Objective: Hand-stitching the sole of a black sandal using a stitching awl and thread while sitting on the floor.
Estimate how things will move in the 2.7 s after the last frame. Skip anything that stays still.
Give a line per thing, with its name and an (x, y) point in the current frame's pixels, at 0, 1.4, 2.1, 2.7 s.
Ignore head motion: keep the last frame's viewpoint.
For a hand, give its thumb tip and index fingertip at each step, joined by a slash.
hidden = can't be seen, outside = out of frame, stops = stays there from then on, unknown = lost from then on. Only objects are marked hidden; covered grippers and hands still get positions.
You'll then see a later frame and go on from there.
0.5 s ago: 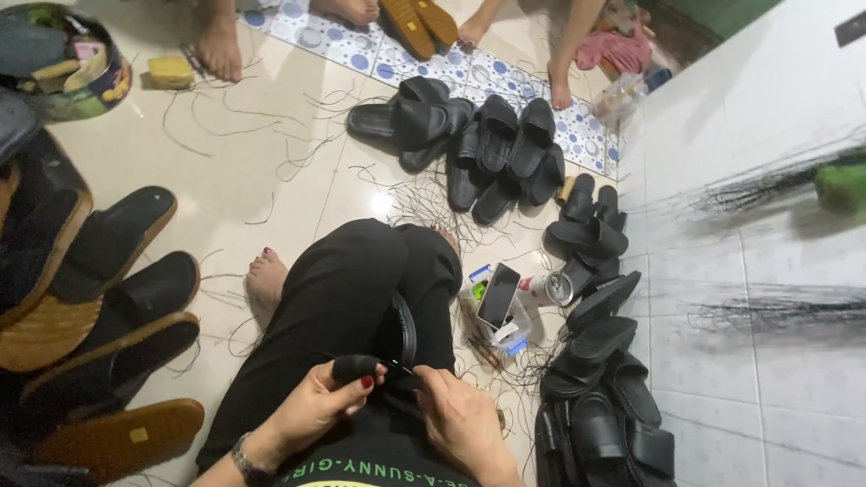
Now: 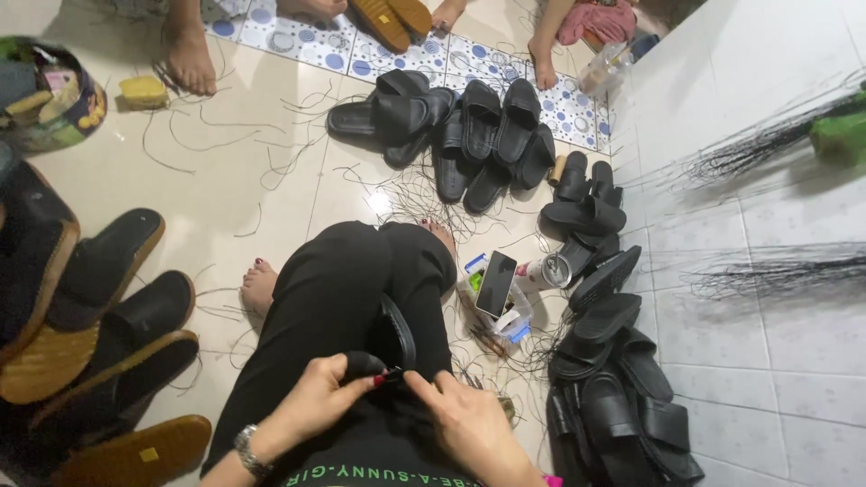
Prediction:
wooden-handled stitching awl: (413, 379) (437, 407) (432, 406) (469, 410)
left hand: (373, 385)/(382, 377) (381, 389)/(384, 358) (381, 387)/(386, 358) (404, 390)/(391, 371)
right hand: (438, 407)/(412, 371) (406, 408)/(405, 402) (409, 413)/(410, 410) (441, 410)/(448, 415)

